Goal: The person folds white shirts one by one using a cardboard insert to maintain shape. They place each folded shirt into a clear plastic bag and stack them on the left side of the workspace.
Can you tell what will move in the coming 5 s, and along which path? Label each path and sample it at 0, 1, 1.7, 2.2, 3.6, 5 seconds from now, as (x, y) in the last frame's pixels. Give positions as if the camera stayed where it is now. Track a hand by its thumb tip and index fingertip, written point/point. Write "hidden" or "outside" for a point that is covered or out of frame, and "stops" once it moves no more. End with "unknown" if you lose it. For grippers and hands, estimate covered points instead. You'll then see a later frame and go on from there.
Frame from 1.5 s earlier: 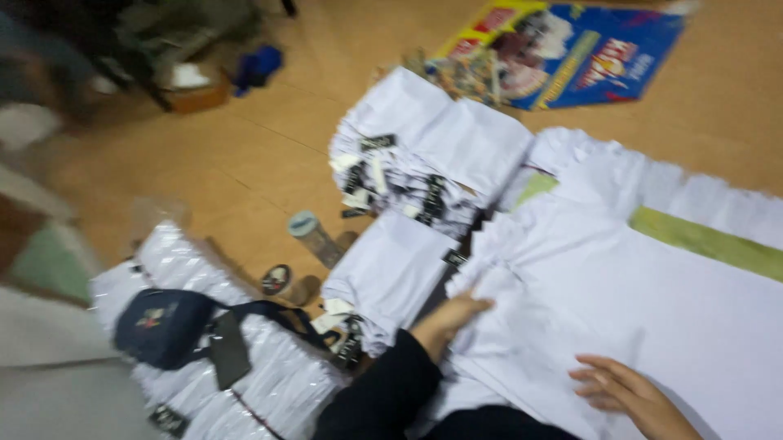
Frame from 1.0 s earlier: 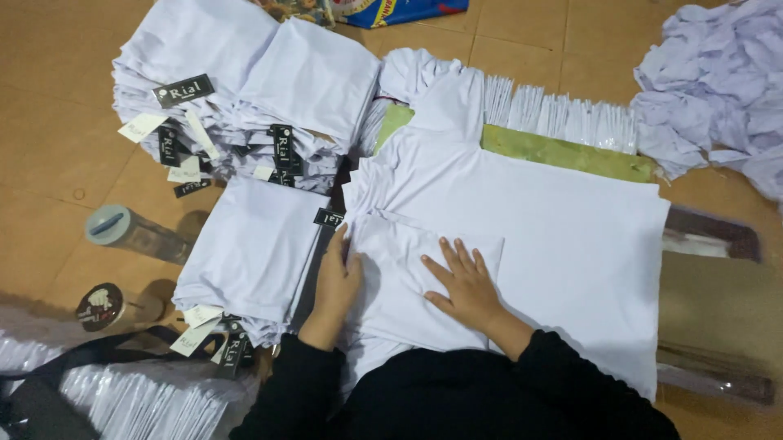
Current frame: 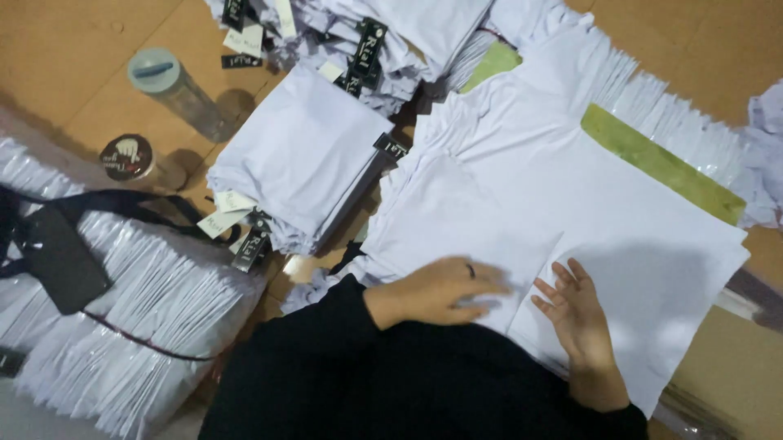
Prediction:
white shirt with black tag: (462, 238) (502, 236) (510, 257) (507, 269) (285, 142) (288, 130)
brown cardboard insert: (734, 379) (734, 379) (734, 379) (734, 379) (734, 379) (763, 378)
left hand: (489, 307)/(513, 291) (474, 267)/(494, 253) (414, 209)/(455, 215) (438, 241)/(445, 257) (252, 166)/(185, 161) (428, 146)/(414, 117)
right hand: (561, 277)/(573, 260) (551, 284)/(551, 256) (568, 303)/(571, 276) (567, 304)/(567, 277) (567, 294)/(555, 274) (691, 365)/(708, 365)

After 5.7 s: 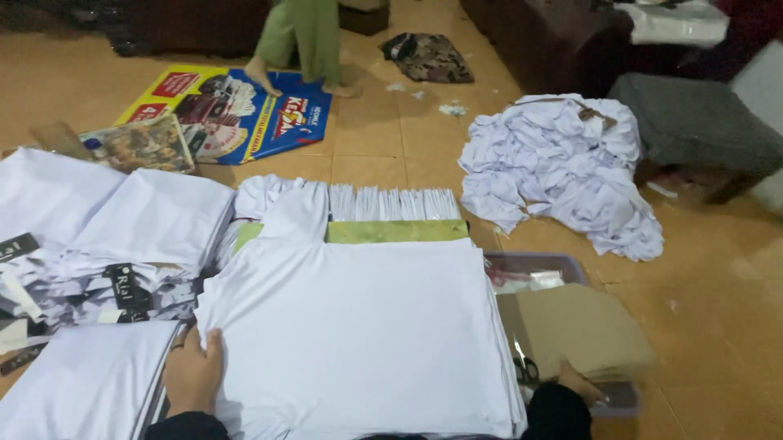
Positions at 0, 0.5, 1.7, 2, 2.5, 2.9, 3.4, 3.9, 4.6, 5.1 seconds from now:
white shirt with black tag: (349, 336) (349, 336) (349, 336) (369, 341) (373, 348) (361, 346) (373, 338) (365, 335) (368, 332) (382, 355)
brown cardboard insert: (573, 330) (570, 325) (274, 331) (268, 337) (246, 345) (298, 342) stops
left hand: (212, 331)/(197, 325) (217, 327)/(202, 320) outside outside outside outside outside (202, 278)/(214, 265) (259, 389)/(279, 347) outside/(274, 401)
right hand: (561, 356)/(603, 401) (572, 375)/(587, 382) (289, 365)/(276, 347) (286, 373)/(273, 355) (270, 412)/(267, 384) outside/(277, 407) (348, 392)/(344, 389) (487, 359)/(481, 347) (483, 328)/(487, 338) (500, 361)/(512, 366)

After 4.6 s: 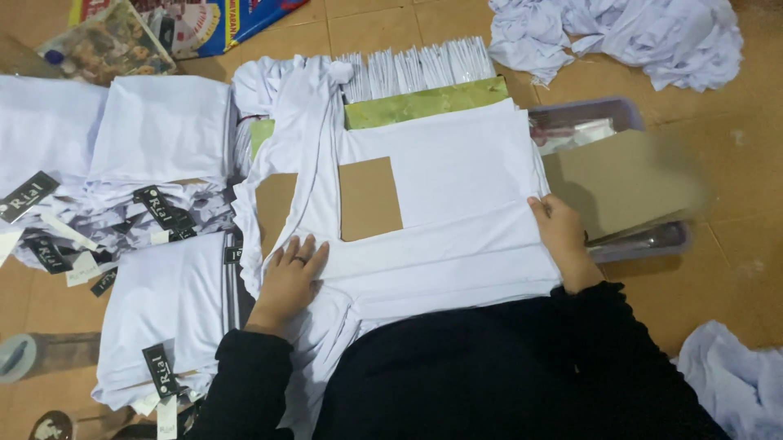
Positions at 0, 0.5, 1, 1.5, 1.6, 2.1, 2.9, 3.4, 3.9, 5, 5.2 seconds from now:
white shirt with black tag: (410, 220) (429, 240) (427, 232) (413, 238) (421, 231) (427, 236) (415, 247) (411, 248) stops
left hand: (318, 284)/(327, 246) (331, 335)/(336, 292) (316, 274)/(297, 246) (308, 285)/(284, 246) (308, 282)/(290, 247) (302, 277)/(304, 272) (294, 304)/(304, 296) (289, 306)/(306, 291) (301, 303)/(307, 290) (299, 176)/(285, 178) (288, 166)/(281, 173)
right hand: (532, 200)/(536, 210) (553, 231)/(564, 233) (389, 258)/(382, 254) (335, 165)/(330, 158) (349, 133)/(343, 123) (438, 65)/(450, 37) (570, 243)/(547, 244) (467, 263)/(472, 222) (503, 193)/(503, 193) (388, 215)/(388, 206) (391, 213)/(390, 204)

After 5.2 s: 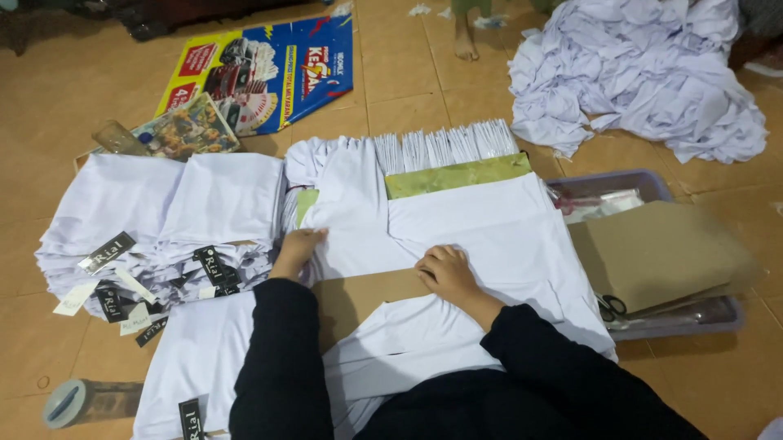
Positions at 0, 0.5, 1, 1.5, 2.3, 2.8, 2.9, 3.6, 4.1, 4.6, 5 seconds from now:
white shirt with black tag: (434, 306) (426, 305) (428, 307) (430, 318) (413, 328) (418, 322) (423, 323) (456, 324) (464, 319) stops
left hand: (325, 229)/(318, 234) (323, 323)/(322, 325) (319, 332)/(317, 336) (322, 336)/(319, 340) (321, 331)/(321, 330) (321, 339)/(327, 333) (321, 342)/(328, 336) (355, 324)/(353, 294) (437, 354)/(422, 296) stops
right hand: (419, 274)/(418, 265) (426, 275)/(419, 267) (569, 252)/(567, 244) (549, 289)/(559, 260) (388, 213)/(380, 208) (578, 332)/(578, 328) (595, 404)/(606, 365) (510, 292)/(514, 263) (552, 282)/(556, 253) (561, 278)/(563, 265) (558, 293)/(564, 283)

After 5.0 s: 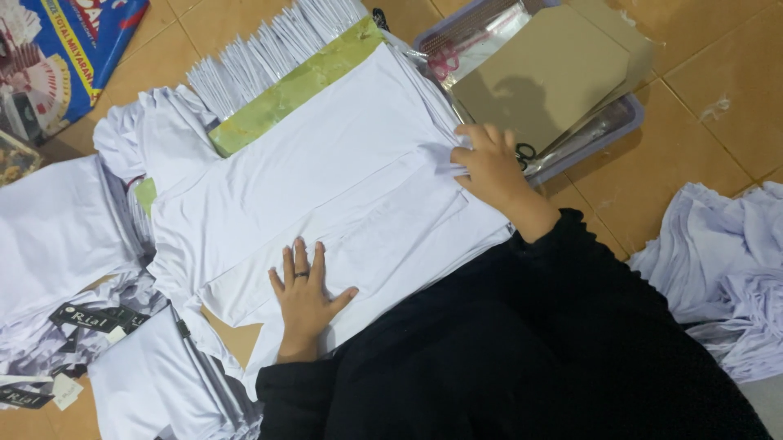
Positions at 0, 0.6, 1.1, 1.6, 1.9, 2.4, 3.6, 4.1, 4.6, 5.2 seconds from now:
white shirt with black tag: (367, 247) (344, 264) (305, 293) (284, 313) (283, 317) (285, 315) (286, 294) (323, 282) (291, 316) (146, 409)
left hand: (359, 291)/(319, 245) (402, 265)/(385, 221) (338, 246)/(353, 232) (241, 330)/(218, 317) (245, 329)/(204, 310) (245, 308)/(219, 288) (257, 308)/(261, 288) (235, 317)/(247, 306) (220, 357)/(230, 333) outside
right hand: (454, 176)/(457, 163) (445, 178)/(442, 171) (364, 270)/(343, 258) (336, 286)/(311, 263) (332, 313)/(306, 285) (333, 297)/(317, 255) (339, 277)/(327, 244) (383, 254)/(367, 226) (358, 260)/(345, 243) (360, 280)/(348, 274)

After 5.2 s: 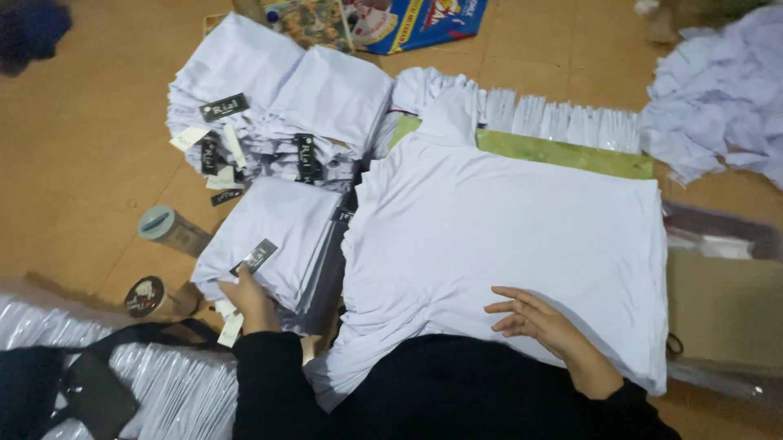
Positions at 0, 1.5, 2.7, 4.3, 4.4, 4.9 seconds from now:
brown cardboard insert: (728, 312) (728, 312) (766, 310) hidden (739, 283) (435, 216)
left hand: (245, 264)/(222, 272) (396, 280)/(369, 246) (453, 285)/(467, 252) (364, 273)/(357, 278) (365, 276)/(359, 279) (372, 284)/(369, 289)
right hand: (514, 300)/(495, 289) (645, 313)/(674, 305) (751, 358)/(781, 360) unknown

